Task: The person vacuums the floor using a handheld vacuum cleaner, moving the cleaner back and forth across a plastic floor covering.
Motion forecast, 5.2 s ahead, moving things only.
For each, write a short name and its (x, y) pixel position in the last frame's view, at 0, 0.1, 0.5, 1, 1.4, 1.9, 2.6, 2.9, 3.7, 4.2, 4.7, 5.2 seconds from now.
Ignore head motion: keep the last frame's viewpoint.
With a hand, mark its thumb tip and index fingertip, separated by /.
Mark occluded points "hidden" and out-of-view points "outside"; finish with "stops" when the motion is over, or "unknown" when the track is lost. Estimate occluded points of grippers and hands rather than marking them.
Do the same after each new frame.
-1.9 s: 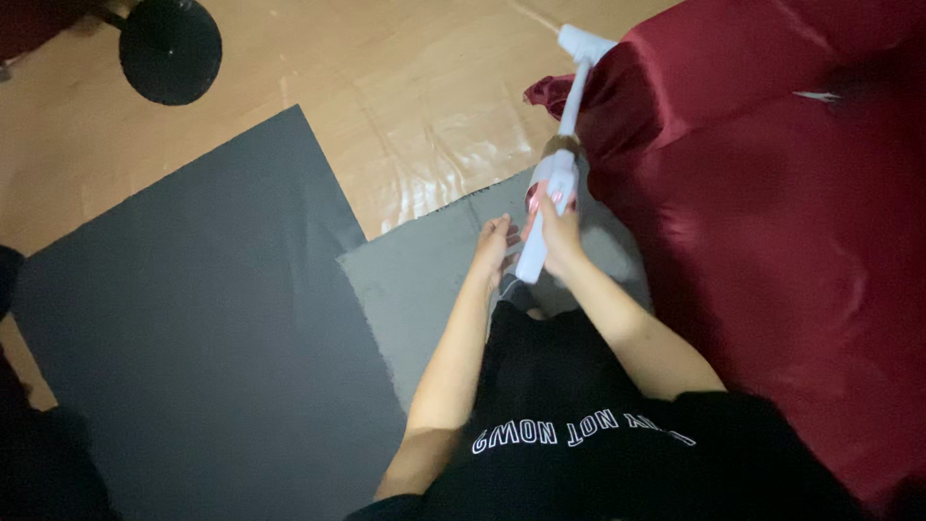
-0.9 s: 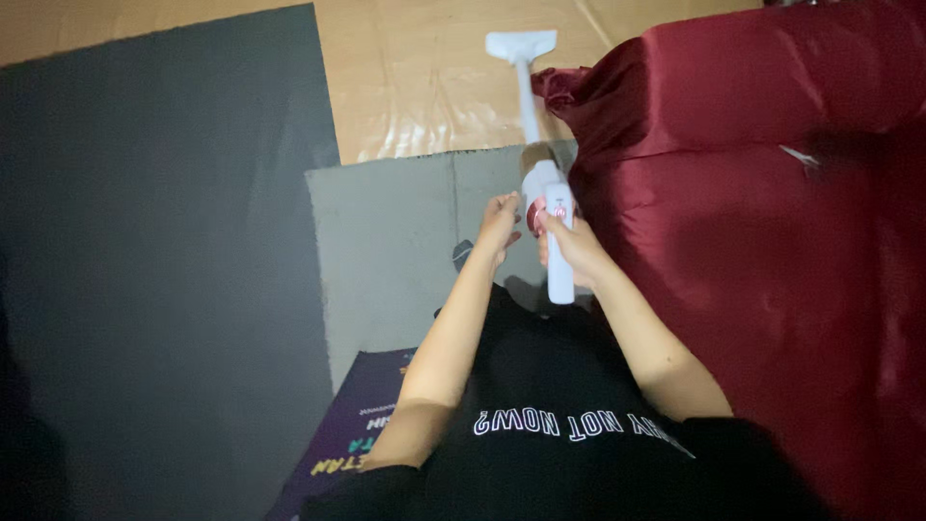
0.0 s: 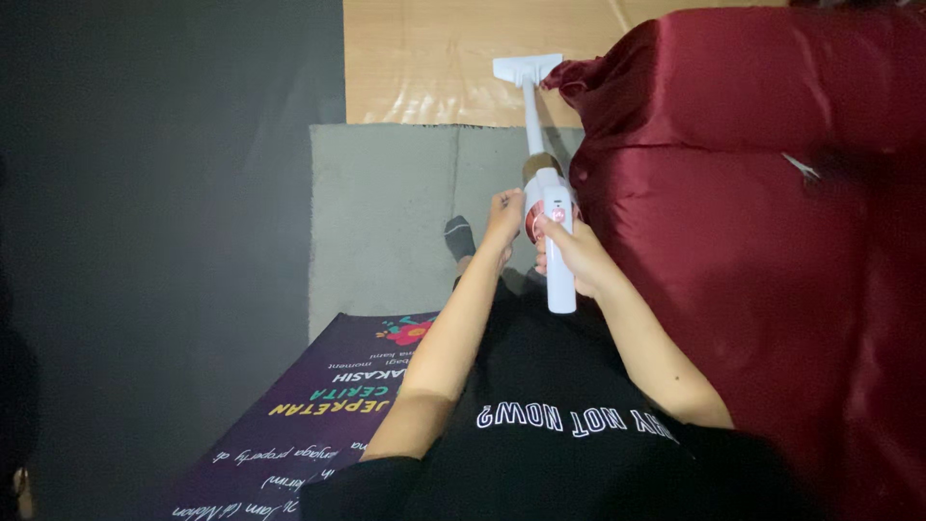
white handheld stick vacuum cleaner: (546, 182) (544, 177) (541, 155) (535, 182) (545, 167) (568, 177) (570, 183) (572, 163) (621, 143) (667, 24) outside outside
left hand: (521, 191)/(518, 194) (518, 189)/(517, 192) (513, 190)/(514, 193) (500, 175)/(518, 180) (510, 177)/(525, 183) (545, 167)/(562, 179) (525, 188)/(530, 194) (523, 190)/(526, 193) (556, 150)/(558, 148) (574, 99)/(574, 102) (589, 40)/(590, 41) outside/(624, 2)
right hand: (542, 217)/(541, 230) (542, 214)/(541, 225) (536, 184)/(532, 195) (527, 202)/(519, 214) (541, 191)/(535, 198) (567, 196)/(559, 199) (576, 185)/(559, 194) (571, 181)/(562, 188) (611, 187)/(611, 180) (644, 73)/(645, 74) outside outside/(673, 7)

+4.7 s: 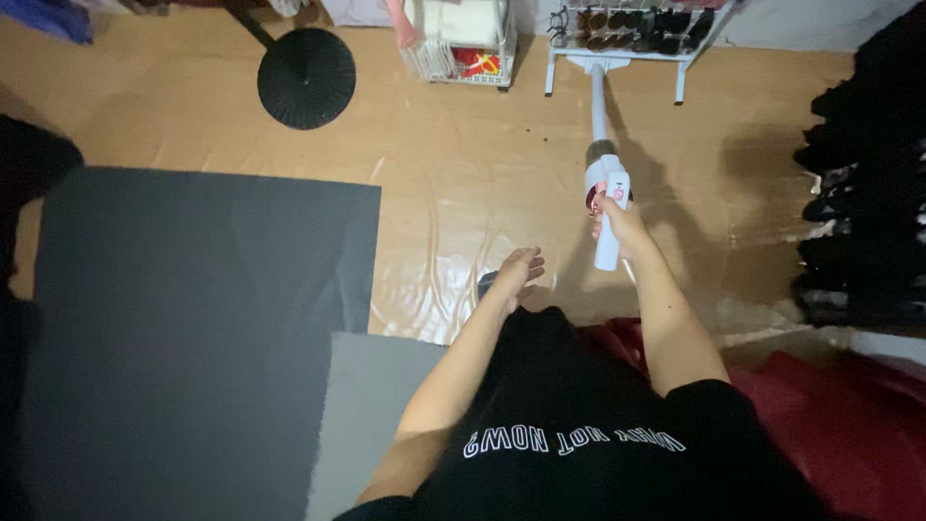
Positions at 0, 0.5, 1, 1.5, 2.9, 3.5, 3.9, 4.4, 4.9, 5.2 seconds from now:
white handheld stick vacuum cleaner: (603, 166) (598, 193) (601, 207) (598, 205) (608, 126) (546, 200) (502, 234) (484, 226) (476, 215) (480, 214)
left hand: (533, 251)/(538, 251) (554, 224)/(561, 227) (552, 225)/(557, 226) (550, 236)/(556, 238) (595, 136)/(588, 135) (519, 201)/(551, 212) (493, 233)/(521, 236) (488, 251)/(497, 253) (475, 253)/(480, 255) (473, 247)/(479, 248)
right hand: (597, 201)/(598, 206) (590, 228)/(589, 234) (595, 225)/(594, 240) (596, 223)/(596, 237) (626, 91)/(597, 111) (538, 222)/(528, 224) (515, 264)/(507, 264) (498, 268)/(506, 259) (498, 259)/(503, 255) (501, 256)/(505, 252)

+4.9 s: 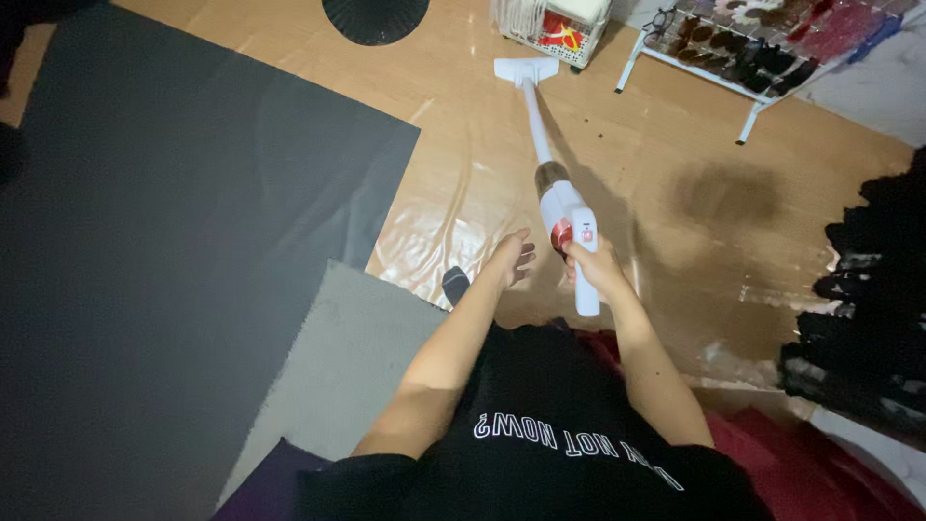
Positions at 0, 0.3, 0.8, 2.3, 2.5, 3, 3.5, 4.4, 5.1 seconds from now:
white handheld stick vacuum cleaner: (557, 194) (560, 193) (557, 181) (521, 200) (522, 194) (516, 200) (503, 179) (515, 197) (516, 178)
left hand: (526, 230)/(527, 232) (525, 223)/(528, 226) (523, 222)/(527, 225) (506, 226)/(514, 229) (507, 231)/(513, 235) (508, 232)/(514, 235) (500, 232)/(501, 235) (510, 233)/(514, 236) (495, 240)/(500, 241)
right hand: (564, 246)/(569, 244) (567, 245)/(571, 242) (561, 235)/(564, 234) (533, 246)/(539, 248) (534, 239)/(540, 243) (534, 247)/(539, 253) (517, 227)/(524, 230) (529, 242)/(537, 246) (520, 213)/(521, 220)

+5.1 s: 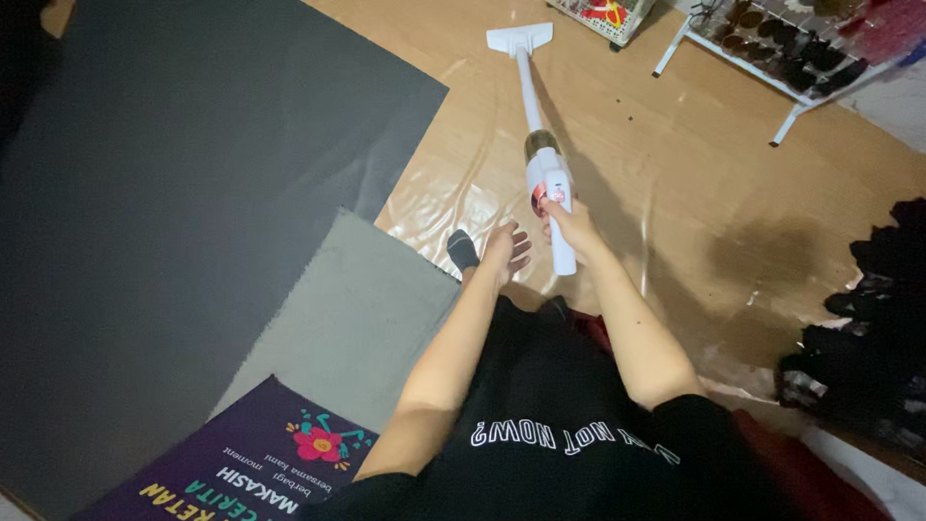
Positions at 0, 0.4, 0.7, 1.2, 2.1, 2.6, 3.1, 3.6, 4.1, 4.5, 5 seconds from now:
white handheld stick vacuum cleaner: (546, 162) (566, 218) (565, 184) (594, 233) (616, 252) (608, 212) (572, 223) (550, 205) (540, 194) (533, 200) (537, 208)
left hand: (513, 223)/(517, 224) (519, 222)/(524, 222) (525, 222)/(531, 223) (541, 230)/(546, 230) (558, 240)/(561, 240) (555, 240)/(557, 240) (538, 239)/(537, 239) (530, 250)/(538, 253) (508, 254)/(509, 256) (494, 250)/(498, 251) (521, 223)/(523, 222)
right hand: (545, 200)/(544, 206) (576, 260)/(573, 266) (562, 219)/(562, 226) (599, 272)/(596, 279) (616, 293)/(610, 300) (596, 246)/(594, 260) (575, 268)/(575, 275) (541, 244)/(543, 254) (542, 229)/(544, 241) (534, 226)/(535, 240) (557, 218)/(542, 233)

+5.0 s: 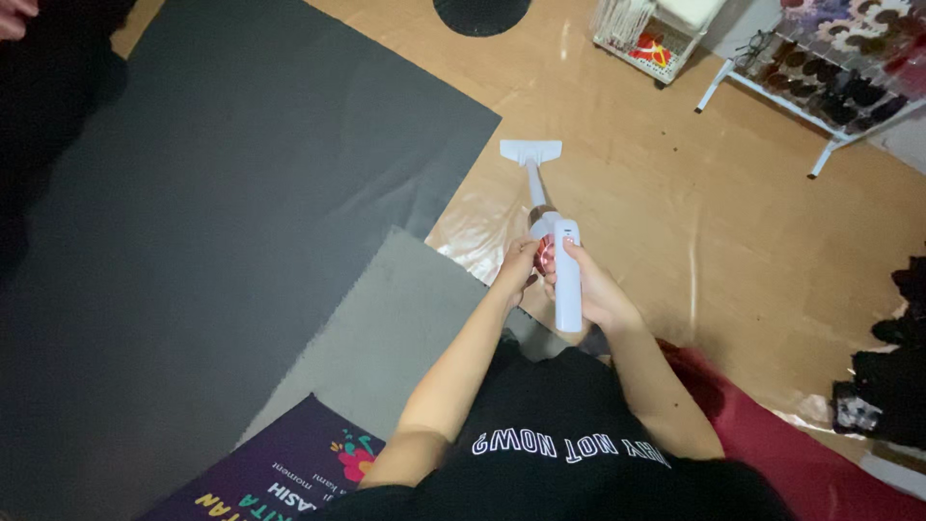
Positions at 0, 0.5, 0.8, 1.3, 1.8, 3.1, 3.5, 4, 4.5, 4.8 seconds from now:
white handheld stick vacuum cleaner: (550, 230) (558, 197) (554, 156) (551, 146) (551, 141) (552, 143) (554, 143) (555, 144) (541, 149) (523, 164)
left hand: (536, 245)/(538, 243) (551, 210)/(537, 190) (543, 170)/(534, 157) (540, 154)/(531, 149) (539, 152)/(532, 143) (542, 156)/(532, 140) (545, 156)/(532, 142) (541, 154)/(533, 143) (531, 157)/(524, 141) (522, 169)/(513, 153)
right hand: (566, 241)/(552, 254) (560, 183)/(543, 191) (557, 128)/(539, 146) (558, 112)/(537, 134) (559, 107)/(534, 131) (559, 108)/(535, 130) (563, 110)/(537, 132) (563, 111)/(538, 132) (548, 118)/(528, 139) (519, 137)/(504, 159)

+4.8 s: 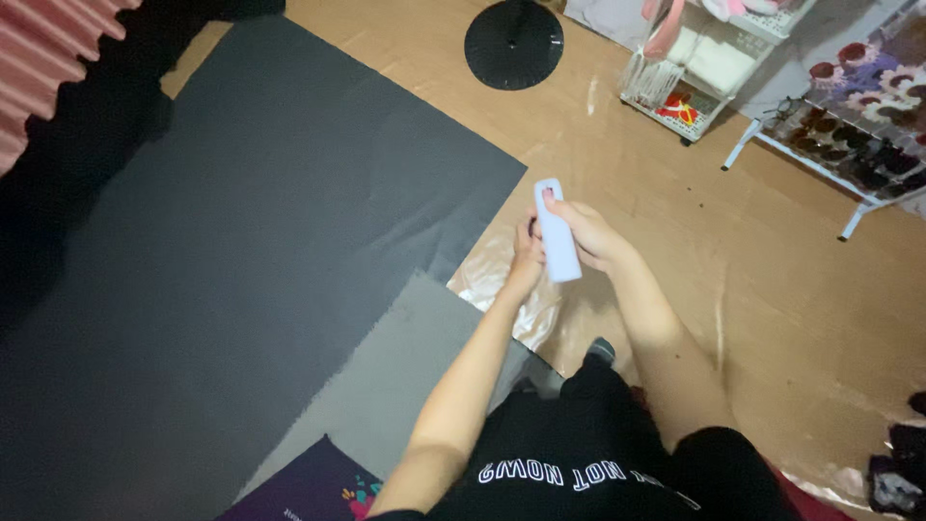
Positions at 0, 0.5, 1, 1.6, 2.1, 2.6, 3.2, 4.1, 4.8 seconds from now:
white handheld stick vacuum cleaner: (550, 221) (538, 198) (433, 137) (358, 32) (363, 14) outside outside outside outside
left hand: (547, 226)/(540, 210) (509, 185)/(538, 196) (441, 136)/(451, 150) (361, 33)/(384, 36) (368, 38)/(386, 38) outside outside outside outside
right hand: (550, 197)/(532, 215) (526, 176)/(525, 199) (395, 95)/(398, 125) (342, 22)/(336, 32) (354, 7)/(350, 15) outside outside outside outside

